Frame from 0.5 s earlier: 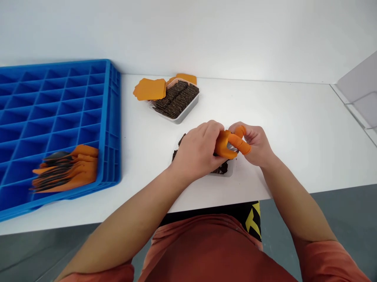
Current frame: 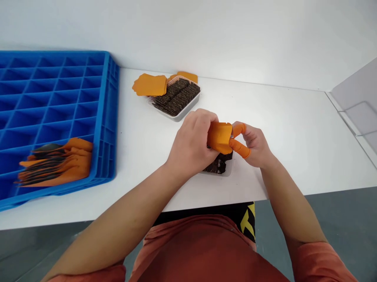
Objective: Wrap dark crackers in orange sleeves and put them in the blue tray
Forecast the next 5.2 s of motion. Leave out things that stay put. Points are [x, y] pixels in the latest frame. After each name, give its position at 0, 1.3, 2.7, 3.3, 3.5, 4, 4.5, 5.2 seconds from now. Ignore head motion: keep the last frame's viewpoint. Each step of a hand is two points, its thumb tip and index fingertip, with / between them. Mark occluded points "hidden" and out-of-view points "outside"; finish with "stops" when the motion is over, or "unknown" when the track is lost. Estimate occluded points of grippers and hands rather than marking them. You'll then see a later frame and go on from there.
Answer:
orange sleeve: [220, 137] [230, 145] [168, 118] [181, 133] [180, 134] [184, 136] [203, 148] [200, 163]
dark cracker: hidden hidden hidden hidden [214, 165] [219, 160] [233, 150] [223, 163]
left hand: [219, 138]/[217, 128] [234, 152]/[232, 139] [186, 129]/[170, 110] [198, 144]/[187, 123] [196, 147]/[188, 122] [198, 149]/[194, 126] [209, 159]/[210, 138] [203, 174]/[222, 151]
right hand: [227, 143]/[229, 143] [230, 141]/[231, 139] [213, 162]/[208, 151] [217, 163]/[220, 158] [220, 164]/[224, 159] [228, 164]/[236, 157] [223, 154]/[230, 144] [223, 163]/[228, 158]

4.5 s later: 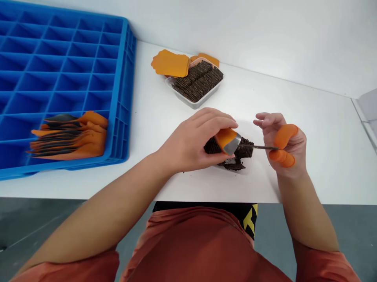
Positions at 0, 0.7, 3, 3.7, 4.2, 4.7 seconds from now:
orange sleeve: [227, 141] [225, 157] [224, 148] [224, 141] [220, 138] [230, 146]
dark cracker: [259, 147] [246, 160] [234, 147] [241, 139] [240, 136] hidden
left hand: [231, 153]/[237, 131] [226, 169]/[252, 147] [234, 155]/[233, 150] [238, 145]/[235, 138] [231, 145]/[234, 134] [237, 154]/[240, 146]
right hand: [248, 150]/[255, 140] [247, 160]/[252, 155] unknown

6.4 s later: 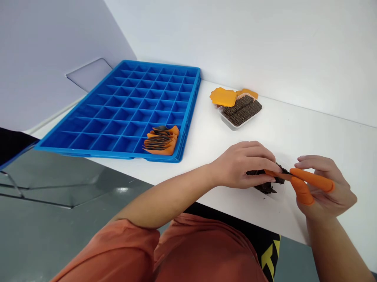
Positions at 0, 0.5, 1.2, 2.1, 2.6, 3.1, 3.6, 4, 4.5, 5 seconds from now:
orange sleeve: [272, 174] [270, 175] [223, 134] [166, 135] [167, 134] hidden hidden hidden hidden hidden
left hand: [277, 180]/[279, 176] [277, 184]/[273, 178] [218, 131]/[217, 131] [178, 151]/[169, 143] [178, 155]/[169, 142] [192, 118]/[181, 92] [215, 113]/[237, 88] [217, 114]/[228, 81] [214, 117]/[228, 94] [212, 116]/[223, 88]
right hand: [286, 175]/[294, 175] [280, 180]/[285, 180] [346, 174]/[326, 164] [292, 170]/[299, 160] [286, 169]/[290, 159] [288, 167]/[289, 157] [279, 166]/[276, 159] [284, 164]/[279, 154] [280, 162]/[273, 154] [276, 163]/[269, 154]

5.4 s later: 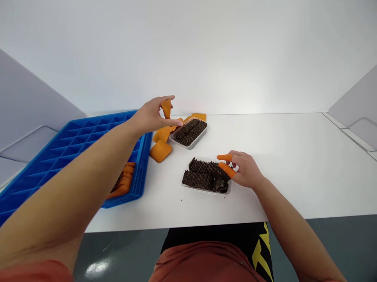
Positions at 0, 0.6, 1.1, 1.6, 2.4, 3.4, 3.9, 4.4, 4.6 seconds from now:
orange sleeve: [167, 108] [221, 147] [227, 157] [220, 167] [204, 159] [216, 170] [214, 164] [207, 159] [202, 156]
left hand: [185, 122]/[174, 98] [223, 147]/[225, 141] [228, 162]/[228, 152] [225, 175]/[220, 166] [206, 162]/[200, 155] [216, 169]/[216, 162] [213, 167]/[213, 162] [211, 161]/[210, 157] [205, 158]/[204, 152]
right hand: [221, 164]/[216, 160] [225, 164]/[225, 149] [223, 158]/[236, 166] [220, 179]/[225, 175] [207, 160]/[210, 163] [213, 173]/[221, 173] [217, 163]/[223, 169] [217, 163]/[220, 162] [220, 187]/[215, 168]

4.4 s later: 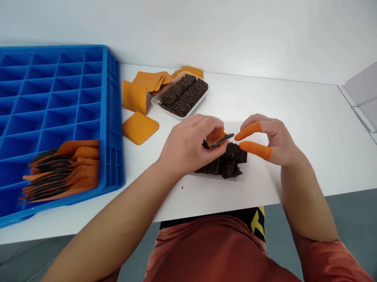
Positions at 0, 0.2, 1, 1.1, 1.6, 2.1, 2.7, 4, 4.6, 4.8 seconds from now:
orange sleeve: [217, 137] [210, 133] [196, 138] [197, 137] [207, 141] [206, 150] [207, 151] [222, 153] [1, 122] [52, 144]
dark cracker: hidden hidden [227, 167] [227, 166] [235, 140] [228, 147] [226, 150] hidden hidden hidden
left hand: [222, 139]/[221, 134] [215, 135]/[214, 126] [208, 137]/[206, 121] [208, 137]/[206, 121] [214, 147]/[219, 125] [221, 165]/[229, 132] [222, 166]/[228, 136] [221, 143]/[222, 146] outside [50, 153]/[43, 147]
right hand: [237, 145]/[237, 142] [236, 174]/[229, 150] [237, 162]/[240, 170] [239, 162]/[242, 168] [243, 143]/[249, 141] [245, 146]/[244, 148] [237, 149]/[231, 149] [234, 149]/[234, 142] [237, 153]/[229, 153] [234, 153]/[227, 151]

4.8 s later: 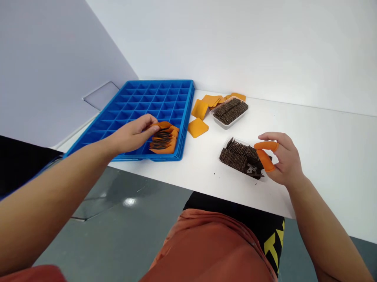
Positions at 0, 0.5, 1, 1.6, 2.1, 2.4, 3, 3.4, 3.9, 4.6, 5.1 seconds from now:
orange sleeve: [161, 126] [159, 121] [169, 134] [171, 134] [169, 131] [171, 131] [169, 132] [167, 133] hidden hidden hidden
left hand: [160, 130]/[157, 127] [159, 128]/[159, 122] [175, 141]/[169, 143] [182, 146]/[167, 144] [179, 136]/[172, 125] [172, 132]/[171, 131] [169, 137]/[171, 136] [158, 138]/[169, 138] [151, 136]/[165, 134] [202, 128]/[197, 118] [199, 133]/[200, 122]
right hand: [260, 152]/[255, 148] [248, 160]/[247, 147] [249, 160]/[248, 147] [247, 160]/[245, 147] [248, 159]/[246, 148] [248, 159]/[246, 148] [249, 157]/[245, 149] [249, 157]/[246, 150] [250, 156]/[246, 149] [255, 148]/[252, 141] [255, 148]/[251, 143]

